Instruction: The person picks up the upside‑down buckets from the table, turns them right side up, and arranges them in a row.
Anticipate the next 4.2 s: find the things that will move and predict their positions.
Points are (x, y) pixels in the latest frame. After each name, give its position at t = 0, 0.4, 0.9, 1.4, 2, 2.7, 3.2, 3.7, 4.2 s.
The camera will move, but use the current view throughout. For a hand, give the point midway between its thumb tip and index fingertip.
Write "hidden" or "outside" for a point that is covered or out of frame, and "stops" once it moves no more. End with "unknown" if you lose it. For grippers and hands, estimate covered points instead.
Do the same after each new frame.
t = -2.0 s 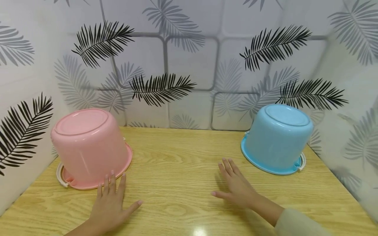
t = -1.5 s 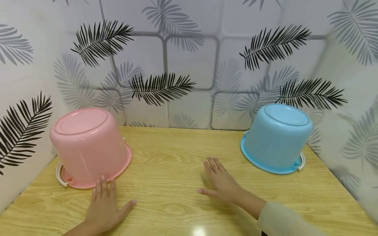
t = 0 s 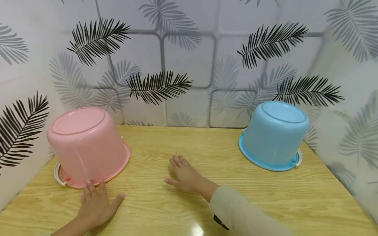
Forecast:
pink plastic bucket: (89, 147) (89, 147) (93, 146) (100, 146) (111, 145) (119, 146) (126, 145) (135, 143) (140, 143)
left hand: (120, 182) (120, 181) (123, 182) (127, 182) (134, 183) (139, 184) (142, 184) (143, 183) unknown
right hand: (170, 164) (165, 162) (159, 161) (153, 162) (151, 163) (153, 165) (157, 165) unknown

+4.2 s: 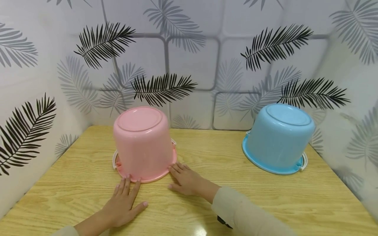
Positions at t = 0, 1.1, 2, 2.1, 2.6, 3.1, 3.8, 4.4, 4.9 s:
pink plastic bucket: (144, 144) (154, 146) (160, 146) (160, 146) (164, 148) (166, 149) (171, 150) (175, 151) (180, 152)
right hand: (171, 171) (178, 176) (183, 178) unknown

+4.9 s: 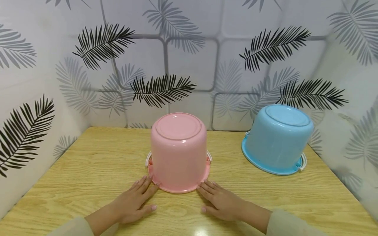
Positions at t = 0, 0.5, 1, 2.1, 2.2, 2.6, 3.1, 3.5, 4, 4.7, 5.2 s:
pink plastic bucket: (179, 153) (179, 152) (179, 152) (179, 153) (179, 153) (177, 150) (177, 139) (179, 130) (180, 132) stops
left hand: (162, 187) (157, 176) (158, 167) (159, 166) (159, 166) (156, 165) (154, 156) (157, 153) (156, 145) (153, 139) (152, 136)
right hand: (199, 190) (212, 168) (208, 163) (205, 164) (204, 164) (204, 163) (206, 154) (208, 147) (210, 141) (210, 136) (211, 133)

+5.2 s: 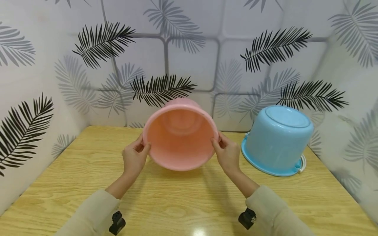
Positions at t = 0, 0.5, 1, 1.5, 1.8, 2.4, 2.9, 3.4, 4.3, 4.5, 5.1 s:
pink plastic bucket: (180, 134) (180, 131) (180, 132) (177, 139) (173, 138) (167, 137) (164, 137) stops
left hand: (152, 136) (151, 130) (148, 127) (146, 126) (142, 127) (137, 127) (135, 127) (135, 125) (134, 124) (133, 125) (145, 133)
right hand: (212, 133) (211, 130) (210, 132) (207, 129) (204, 126) (196, 124) (195, 124) (191, 123) (192, 123) (192, 124) (198, 140)

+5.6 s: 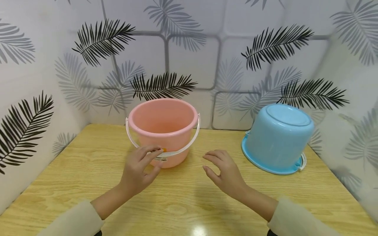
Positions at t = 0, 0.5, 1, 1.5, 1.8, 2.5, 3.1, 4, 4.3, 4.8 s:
left hand: (166, 152) (174, 169) (181, 177) (184, 181) (191, 181) (201, 168) (215, 166) (228, 165) (228, 165) unknown
right hand: (203, 159) (217, 171) (234, 179) (246, 179) (254, 176) (256, 173) stops

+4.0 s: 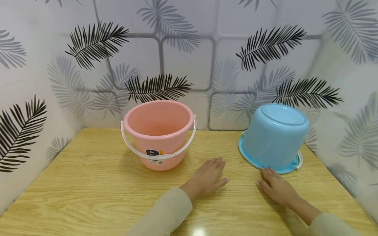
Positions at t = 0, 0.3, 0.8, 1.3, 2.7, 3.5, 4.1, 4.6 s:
blue plastic bucket: (273, 138) (273, 138) (273, 140) (273, 142) (269, 145) (267, 147) (264, 146) (258, 144)

